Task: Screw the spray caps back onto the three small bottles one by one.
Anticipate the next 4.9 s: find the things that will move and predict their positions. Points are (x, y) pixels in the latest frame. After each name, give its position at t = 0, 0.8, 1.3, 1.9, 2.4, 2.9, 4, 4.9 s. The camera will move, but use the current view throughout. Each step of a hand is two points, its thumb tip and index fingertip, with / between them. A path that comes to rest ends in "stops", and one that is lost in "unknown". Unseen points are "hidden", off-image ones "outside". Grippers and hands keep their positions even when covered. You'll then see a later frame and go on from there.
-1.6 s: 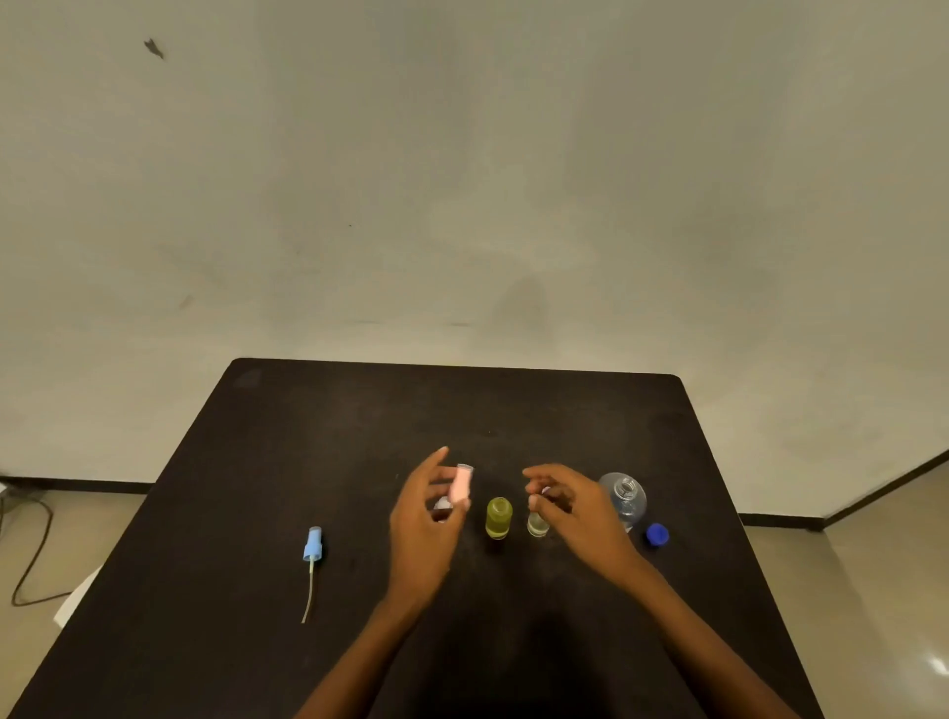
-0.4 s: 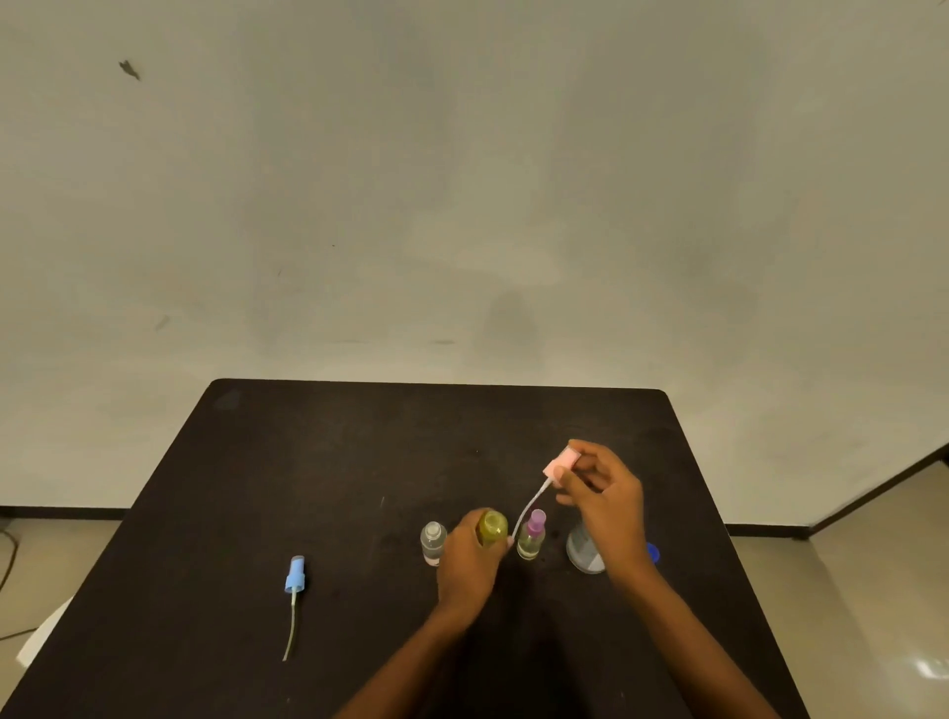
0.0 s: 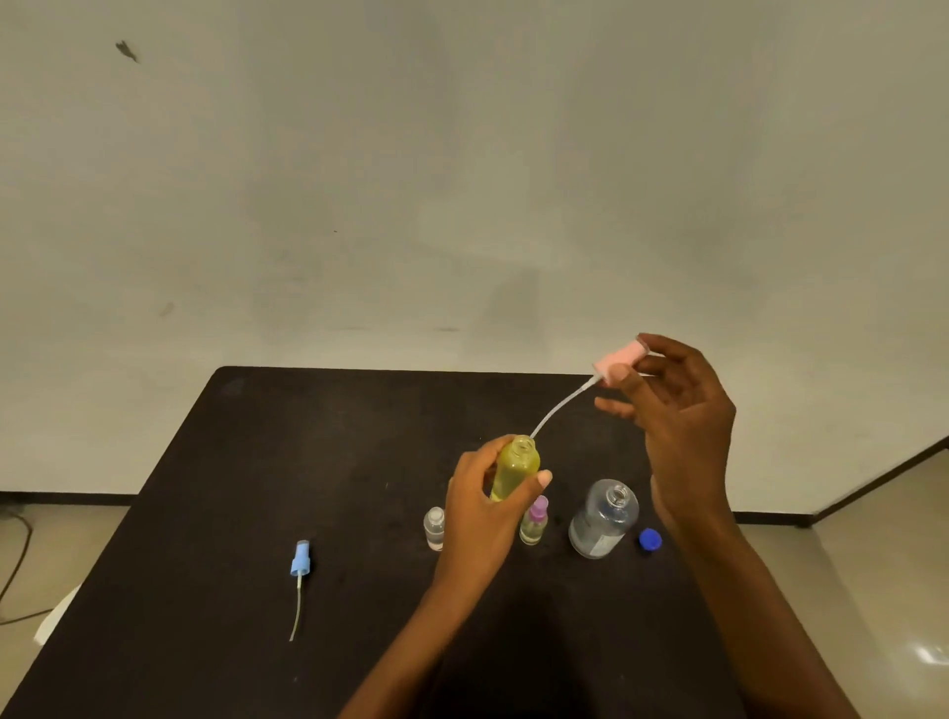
pink spray cap with tube: (620, 360) (543, 416) (547, 415) (544, 413) (549, 420) (546, 418) (535, 413) (533, 418)
left hand: (548, 471)/(530, 439) (558, 465)/(537, 422) (561, 467)/(540, 428) (561, 462)/(543, 422) (562, 469)/(544, 430) (560, 469)/(544, 432) (550, 464)/(540, 436) (541, 467)/(528, 430)
right hand: (617, 369)/(642, 334) (538, 434)/(550, 374) (537, 438)/(566, 367) (538, 438)/(564, 362) (522, 446)/(573, 359) (526, 443)/(564, 369) (514, 435)/(564, 382) (511, 438)/(554, 401)

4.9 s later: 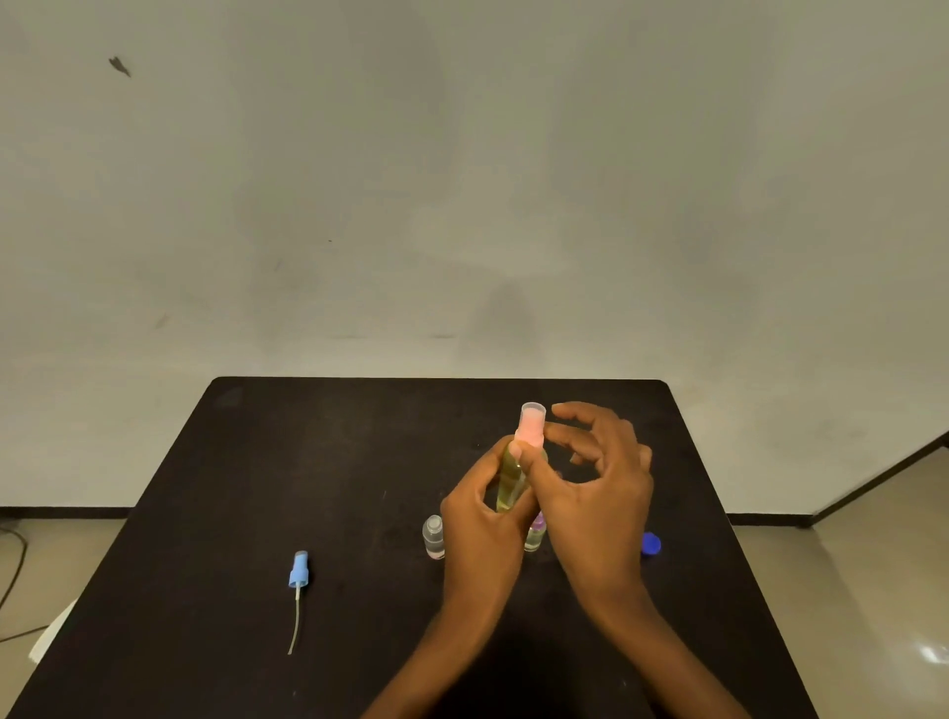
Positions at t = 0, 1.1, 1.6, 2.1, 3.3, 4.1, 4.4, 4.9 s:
pink spray cap with tube: (529, 426) (563, 443) (552, 466) (556, 466) (492, 516) stops
small yellow bottle: (512, 477) (524, 491) (528, 515) (528, 508) (486, 540) stops
light blue spray cap with tube: (298, 571) (298, 571) (298, 571) (298, 571) hidden (435, 495) (458, 492) (487, 468)
left hand: (538, 474)/(525, 437) (557, 491)/(567, 452) (570, 535)/(575, 520) (565, 508)/(569, 500) (331, 582)/(310, 547) (446, 508)/(438, 468) (477, 501)/(444, 445) (446, 561)/(439, 519)
right hand: (508, 446)/(549, 409) (534, 436)/(560, 475) (510, 472)/(540, 495) (522, 464)/(547, 498) (492, 509)/(490, 499) (466, 495)/(460, 476) (457, 489)/(454, 465) (489, 467)/(487, 438)

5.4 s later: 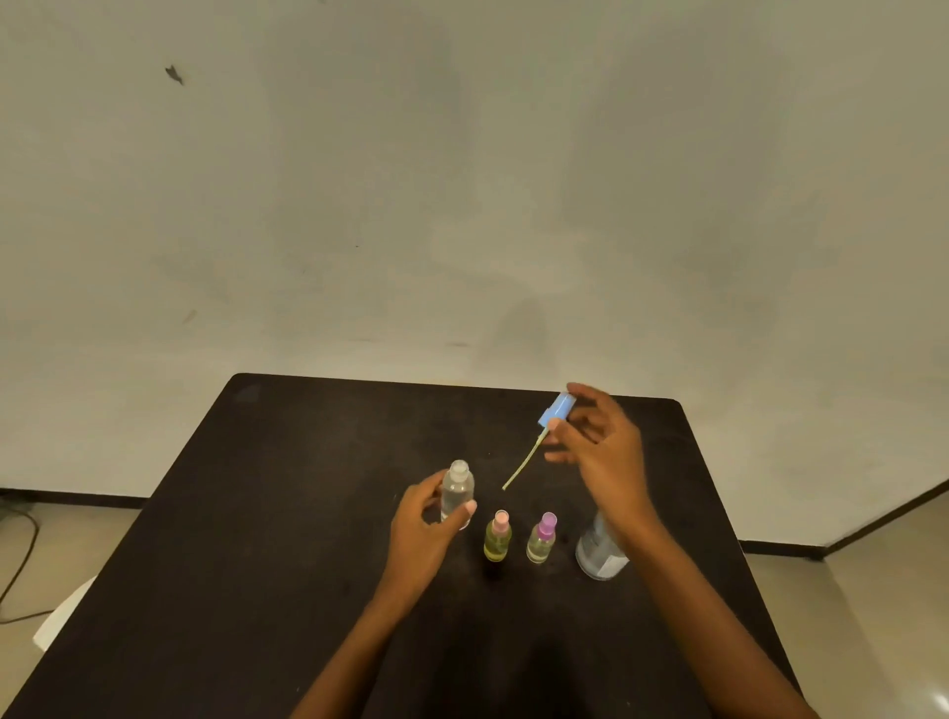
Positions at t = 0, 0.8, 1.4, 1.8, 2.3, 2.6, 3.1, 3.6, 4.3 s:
light blue spray cap with tube: (558, 411) (613, 349) (567, 392) (558, 399) stops
small clear bottle: (457, 494) (530, 457) (537, 459) stops
left hand: (471, 505)/(454, 469) (549, 472)/(529, 424) (557, 467)/(542, 419) stops
right hand: (550, 418)/(565, 384) (593, 369)/(613, 318) (559, 411)/(563, 355) (554, 420)/(561, 351) (549, 418)/(563, 348) (537, 421)/(562, 332) (534, 424)/(564, 350) (535, 422)/(562, 353) (543, 422)/(559, 345)

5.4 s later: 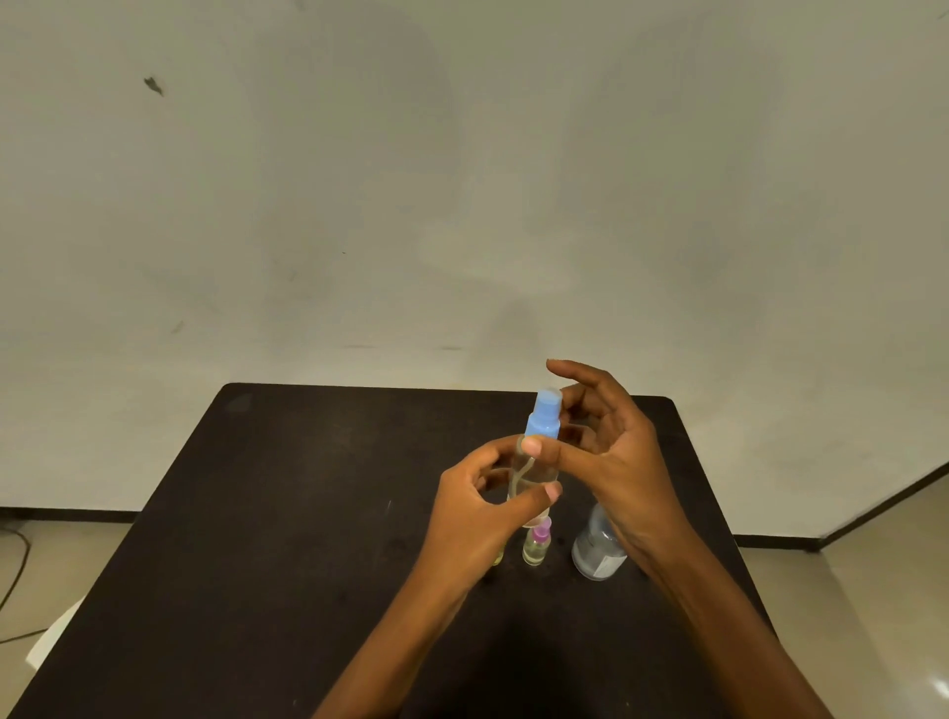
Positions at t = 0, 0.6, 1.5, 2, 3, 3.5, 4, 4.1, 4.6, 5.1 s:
light blue spray cap with tube: (544, 414) (544, 413) (541, 410) (532, 411) (576, 467) (574, 462) (470, 437) (428, 443) (437, 521) (438, 523)
small clear bottle: (531, 477) (532, 475) (527, 469) (513, 466) (537, 511) (536, 506) (462, 493) (432, 498) (439, 549) (438, 544)
left hand: (556, 480)/(538, 432) (555, 480)/(537, 431) (552, 481)/(530, 422) (542, 479)/(522, 419) (577, 528)/(579, 498) (580, 513)/(573, 475) (489, 485)/(489, 456) (458, 481)/(456, 459) (456, 552)/(449, 540) (449, 549)/(449, 537)
right hand: (521, 441)/(548, 362) (536, 437)/(550, 368) (542, 431)/(549, 373) (524, 434)/(549, 379) (528, 465)/(556, 495) (532, 463)/(556, 490) (503, 437)/(522, 444) (522, 435)/(533, 445) (522, 543)/(527, 548) (480, 561)/(492, 535)

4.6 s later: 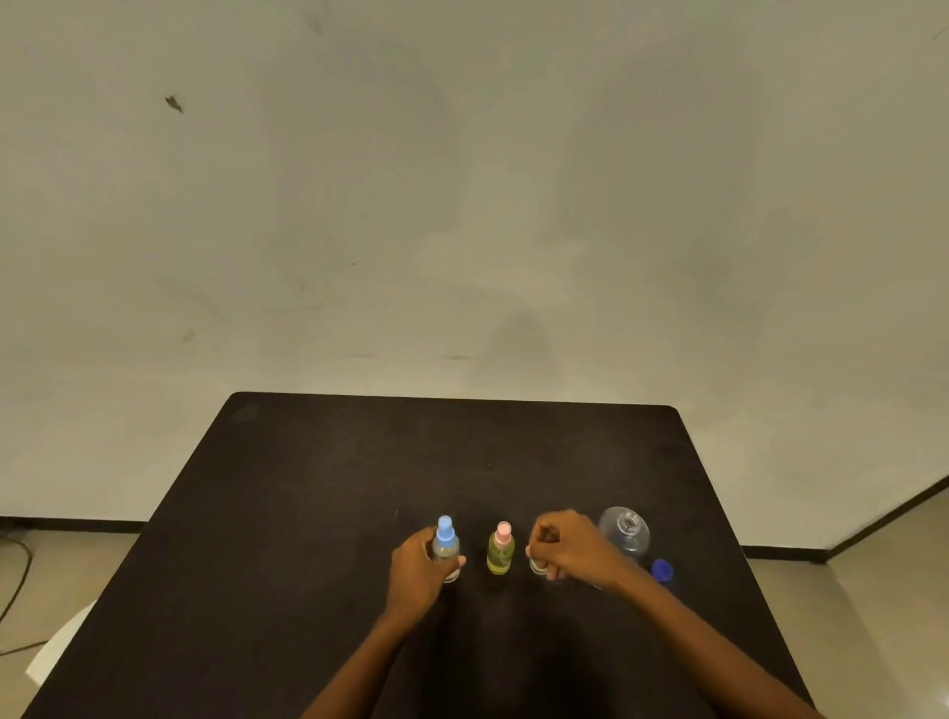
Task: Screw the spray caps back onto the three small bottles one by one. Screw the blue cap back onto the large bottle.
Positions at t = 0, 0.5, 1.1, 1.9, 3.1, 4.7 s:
dark blue screw cap: (661, 569) (661, 569) (661, 569) (661, 569) (672, 569) (629, 514)
left hand: (464, 561)/(457, 549) (456, 558)/(456, 546) (458, 558)/(454, 540) (481, 547)/(431, 495) (653, 552)/(623, 498) unknown
right hand: (529, 552)/(535, 556) (487, 570)/(499, 544) (487, 579)/(501, 533) (563, 577)/(563, 576) (672, 578)/(676, 560) (627, 517)/(619, 497)

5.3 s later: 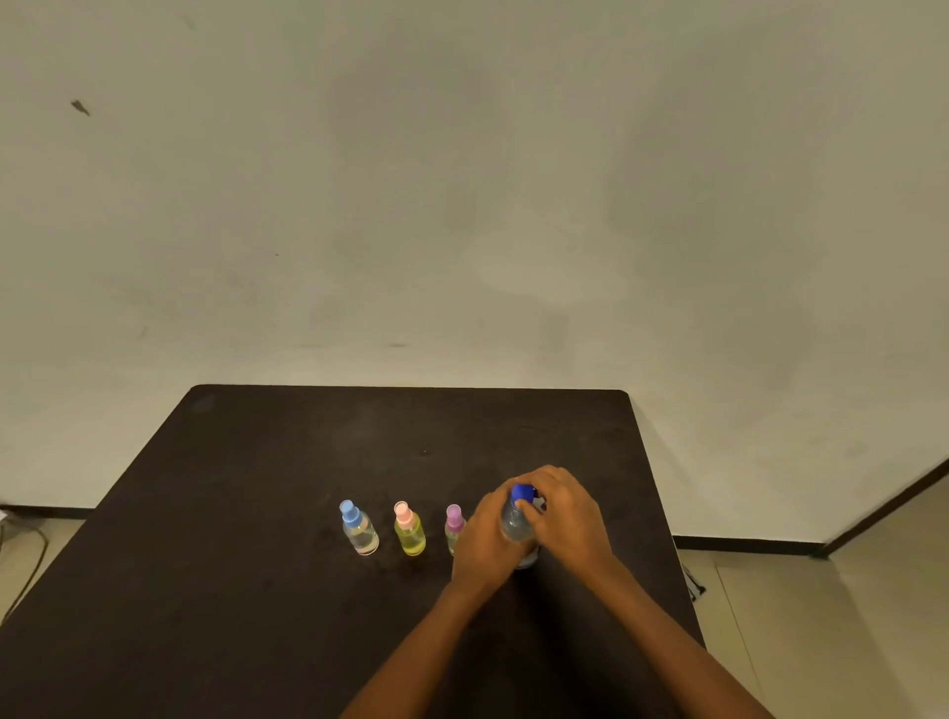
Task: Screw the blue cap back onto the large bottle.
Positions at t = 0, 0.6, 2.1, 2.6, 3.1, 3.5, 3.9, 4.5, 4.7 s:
left hand: (536, 529)/(522, 489) (542, 539)/(529, 498) (529, 534)/(510, 485) (533, 535)/(515, 497) (516, 510)/(497, 467) unknown
right hand: (520, 496)/(513, 480) (520, 496)/(510, 465) (500, 507)/(511, 447) (508, 487)/(508, 480) (516, 492)/(507, 469) (503, 489)/(522, 479) (527, 490)/(507, 478) (497, 480)/(523, 479) (503, 471)/(511, 449)

